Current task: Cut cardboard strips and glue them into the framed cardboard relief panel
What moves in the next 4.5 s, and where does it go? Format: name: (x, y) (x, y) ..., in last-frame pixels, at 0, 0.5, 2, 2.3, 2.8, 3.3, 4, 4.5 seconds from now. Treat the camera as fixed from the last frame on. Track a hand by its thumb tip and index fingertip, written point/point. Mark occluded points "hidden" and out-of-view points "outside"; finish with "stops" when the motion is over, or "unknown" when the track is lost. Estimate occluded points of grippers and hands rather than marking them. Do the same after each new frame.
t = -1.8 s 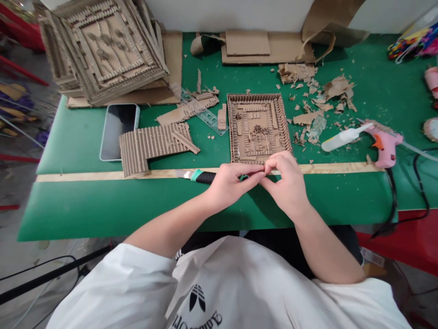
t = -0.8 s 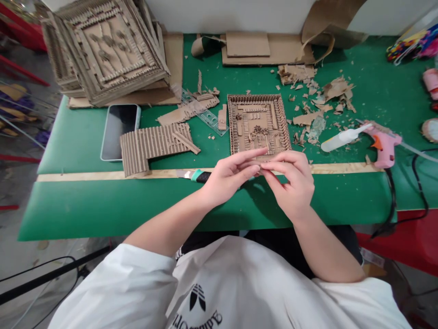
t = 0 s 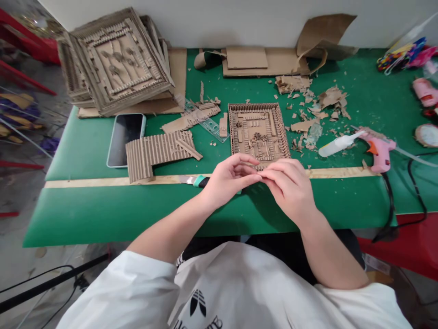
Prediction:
thin cardboard strip: (261, 174) (261, 175) hidden (228, 162) (229, 162) (230, 161) (233, 158) (230, 160)
left hand: (263, 178)/(257, 164) (262, 177)/(254, 162) (217, 153)/(222, 146) (225, 161)/(228, 147) (226, 166)/(227, 146) (228, 166)/(226, 160) (223, 162)/(215, 159) (226, 164)/(227, 157)
right hand: (264, 178)/(258, 174) (259, 178)/(254, 174) (238, 153)/(240, 152) (232, 165)/(228, 160) (230, 167)/(223, 157) (235, 162)/(232, 161) (241, 157)/(240, 156) (235, 161)/(236, 159)

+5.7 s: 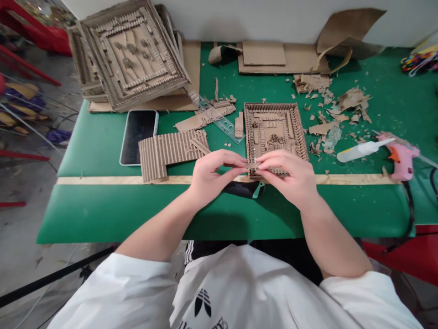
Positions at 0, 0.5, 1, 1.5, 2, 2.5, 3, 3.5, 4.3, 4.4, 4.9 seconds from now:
thin cardboard strip: (252, 166) (250, 166) (250, 167) (251, 164) (256, 164) (258, 159) (272, 151) (264, 149) (263, 147) (269, 140) hidden
left hand: (247, 171)/(245, 169) (249, 173)/(249, 163) (248, 171)/(248, 170) (242, 163)/(244, 159) (247, 169)/(249, 160) (246, 167)/(251, 161) (231, 152)/(236, 149) (231, 152)/(237, 153) (233, 154)/(238, 153) (235, 156)/(240, 154) (195, 154)/(187, 131)
right hand: (259, 172)/(258, 170) (254, 170)/(249, 163) (255, 170)/(251, 166) (260, 163)/(257, 164) (263, 162)/(260, 160) (267, 159)/(263, 157) (289, 145)/(289, 140) (271, 133)/(266, 134) (267, 128)/(261, 129) (280, 119)/(276, 119) (330, 115)/(329, 109)

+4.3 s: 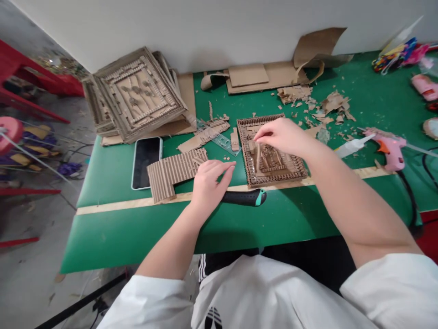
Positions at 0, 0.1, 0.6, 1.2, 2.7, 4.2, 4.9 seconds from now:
corrugated cardboard sheet: (177, 169) (177, 169) (177, 169) (169, 173) (192, 191) (191, 184) (192, 183)
black and teal utility knife: (231, 197) (231, 197) (231, 197) (220, 199) (258, 198) (235, 195) (233, 191)
left hand: (232, 167)/(236, 166) (234, 168)/(238, 166) (198, 171)/(189, 151) (188, 169)/(182, 152) (214, 191)/(210, 177) (220, 200)/(210, 183) (220, 200)/(212, 182)
right hand: (260, 140)/(255, 141) (269, 131)/(266, 131) (313, 121)/(312, 116) (211, 181)/(215, 174) (268, 205)/(255, 186) (243, 199)/(231, 183) (243, 199)/(228, 182)

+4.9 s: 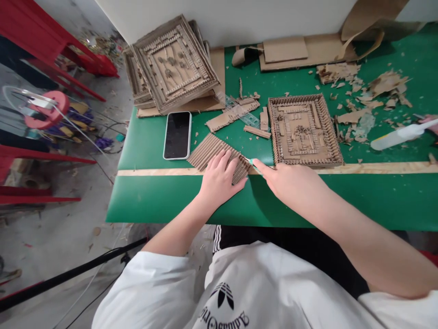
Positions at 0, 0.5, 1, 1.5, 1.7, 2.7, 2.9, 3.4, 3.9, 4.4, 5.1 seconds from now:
black and teal utility knife: (263, 167) (263, 167) (267, 171) (269, 171) (270, 171) (266, 168) (266, 169) (267, 170) (270, 174) (274, 177) (280, 181)
right hand: (272, 177)/(255, 160) (270, 175)/(256, 158) (279, 182)/(259, 165) (280, 183)/(259, 166) (280, 181)/(262, 164) (273, 180)/(258, 163) (274, 180)/(258, 163) (279, 182)/(258, 165) (280, 183)/(261, 169) (288, 187)/(267, 173) (294, 190)/(272, 176)

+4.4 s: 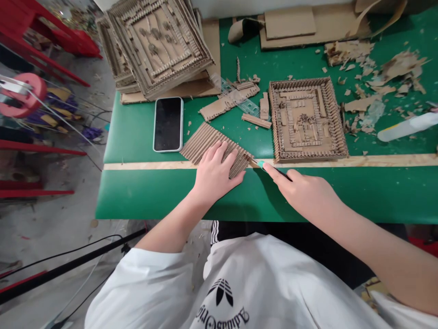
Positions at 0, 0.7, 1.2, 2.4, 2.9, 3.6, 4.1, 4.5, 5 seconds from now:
black and teal utility knife: (274, 171) (280, 175) (283, 177) (265, 158) (266, 159) (276, 164) (285, 170) (275, 158) (268, 158)
right hand: (288, 181)/(266, 166) (295, 185)/(272, 170) (303, 186)/(274, 172) (278, 168)/(255, 151) (285, 167)/(255, 151) (296, 175)/(266, 156) (311, 180)/(274, 163) (293, 168)/(267, 151) (281, 166)/(258, 150)

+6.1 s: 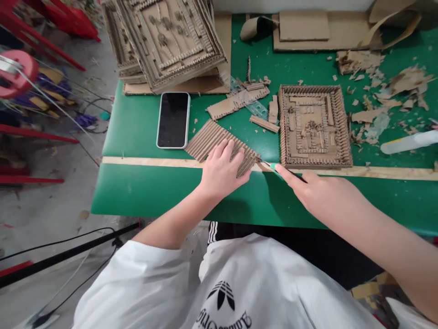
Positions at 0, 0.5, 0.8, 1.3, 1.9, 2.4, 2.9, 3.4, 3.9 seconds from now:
corrugated cardboard sheet: (222, 148) (222, 148) (222, 148) (222, 148) (221, 148) (230, 143) (229, 143) (228, 143) (220, 140)
black and teal utility knife: (287, 174) (279, 160) (274, 163) (279, 167) (294, 182) (281, 157) (279, 156) (285, 157) (258, 132)
left hand: (248, 169)/(242, 151) (248, 168)/(242, 151) (248, 169)/(242, 151) (248, 168)/(242, 150) (247, 171)/(243, 152) (231, 174)/(244, 158) (238, 177)/(244, 160) (237, 175)/(242, 159) (221, 169)/(232, 159)
right hand: (308, 184)/(278, 167) (290, 172)/(271, 153) (286, 172)/(264, 154) (297, 180)/(267, 159) (309, 189)/(288, 170) (291, 157)/(293, 153) (293, 156)/(287, 152) (307, 154)/(291, 152) (265, 139)/(258, 117)

